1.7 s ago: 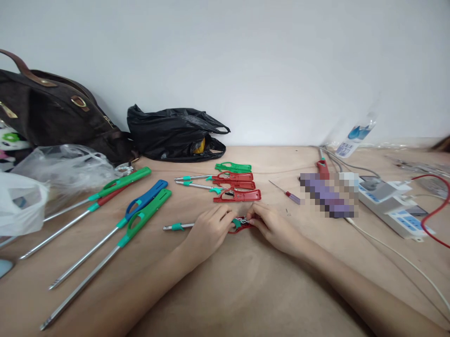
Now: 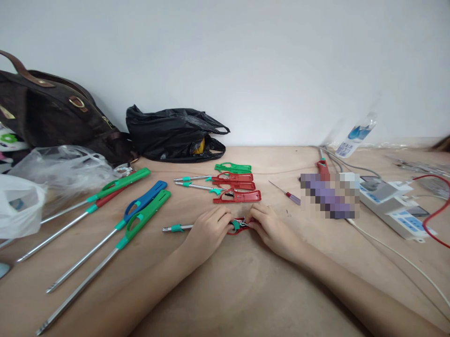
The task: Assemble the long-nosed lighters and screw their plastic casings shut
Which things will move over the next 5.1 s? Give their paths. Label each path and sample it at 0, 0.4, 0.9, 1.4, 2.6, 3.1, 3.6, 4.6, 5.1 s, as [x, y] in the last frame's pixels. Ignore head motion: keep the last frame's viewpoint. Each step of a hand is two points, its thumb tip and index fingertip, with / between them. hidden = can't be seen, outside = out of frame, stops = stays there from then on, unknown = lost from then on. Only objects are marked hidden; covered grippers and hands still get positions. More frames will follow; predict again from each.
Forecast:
left hand: [229, 222]/[233, 226] [230, 223]/[233, 226] [231, 224]/[232, 227] [231, 225]/[232, 228] [233, 222]/[233, 228] [229, 225]/[233, 230] [236, 236]/[232, 230] stops

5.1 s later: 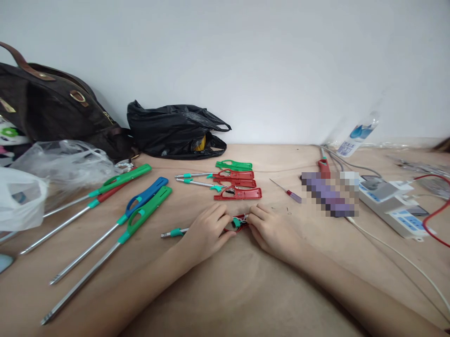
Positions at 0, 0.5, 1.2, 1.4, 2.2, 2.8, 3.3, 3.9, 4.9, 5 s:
left hand: [234, 230]/[231, 229] [234, 232]/[232, 223] [235, 229]/[233, 229] [235, 230]/[232, 231] [235, 229]/[230, 233] [235, 230]/[232, 233] [236, 231]/[233, 233] [227, 220]/[236, 225] [234, 219]/[235, 223] [234, 219]/[236, 223]
right hand: [250, 224]/[247, 230] [251, 221]/[250, 225] [249, 213]/[247, 218] [244, 214]/[243, 220] [242, 215]/[241, 218] [242, 219]/[239, 215] [253, 211]/[247, 214] [252, 223]/[250, 226] [250, 220]/[248, 225] [250, 219]/[248, 225]

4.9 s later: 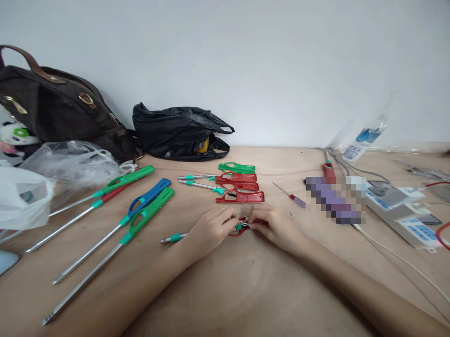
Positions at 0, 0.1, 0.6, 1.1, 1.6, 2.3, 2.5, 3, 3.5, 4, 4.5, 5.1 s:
red casing cover half: [243, 197] [243, 197] [243, 197] [243, 197] [243, 197] [243, 197] [243, 197] [243, 197] [243, 197] [243, 197] [243, 197] [249, 216]
left hand: [237, 223]/[238, 226] [237, 223]/[238, 227] [237, 222]/[239, 227] [238, 223]/[235, 230] [231, 227]/[236, 232] [219, 215]/[224, 219] [224, 221]/[228, 224] [227, 230]/[226, 229] [216, 222]/[217, 225] [213, 220]/[208, 229] stops
right hand: [253, 223]/[251, 229] [253, 223]/[251, 229] [251, 221]/[250, 228] [252, 226]/[248, 232] [257, 230]/[244, 229] [255, 223]/[247, 221] [255, 224]/[246, 222] [252, 225]/[249, 224] [253, 225]/[248, 221] [254, 224]/[253, 226] [262, 198]/[253, 191] [270, 214]/[269, 216]

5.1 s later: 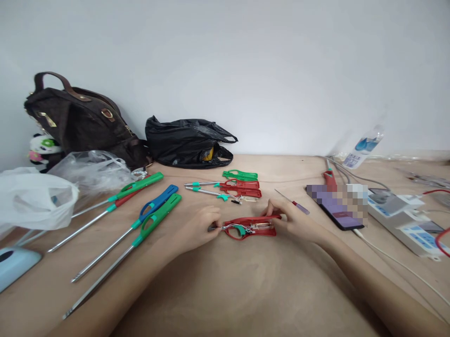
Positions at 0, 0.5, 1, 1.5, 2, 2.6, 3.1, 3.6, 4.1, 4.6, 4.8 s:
red casing cover half: [253, 220] [251, 215] [250, 214] [250, 214] [250, 214] [250, 214] [250, 214] [250, 214] [250, 214] [250, 214] [247, 208]
left hand: [218, 226]/[217, 233] [220, 225]/[218, 232] [228, 225]/[237, 225] [229, 225]/[235, 230] [229, 225]/[234, 230] [229, 226]/[233, 229] [230, 226]/[232, 231] [230, 226]/[231, 231] [225, 217]/[227, 221] [222, 210]/[226, 213] [223, 207]/[228, 219]
right hand: [273, 219]/[272, 221] [266, 215]/[260, 211] [248, 234]/[240, 230] [248, 234]/[242, 232] [248, 234]/[244, 233] [247, 234]/[244, 235] [247, 235]/[244, 235] [248, 234]/[243, 235] [253, 224]/[245, 219] [267, 208]/[264, 213] [271, 210]/[265, 213]

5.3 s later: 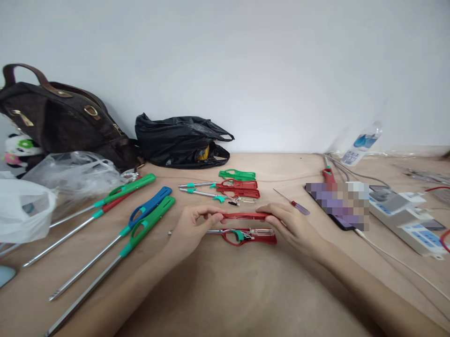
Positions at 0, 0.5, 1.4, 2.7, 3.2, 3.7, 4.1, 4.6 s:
red casing cover half: [245, 216] [248, 229] [247, 234] [247, 234] [247, 233] stops
left hand: [224, 214]/[227, 217] [224, 226]/[229, 227] [224, 240]/[229, 231] [226, 236]/[226, 234] stops
right hand: [265, 217]/[254, 215] [257, 235]/[253, 227] [257, 241]/[255, 234] [256, 242]/[255, 234] [257, 239]/[255, 232] stops

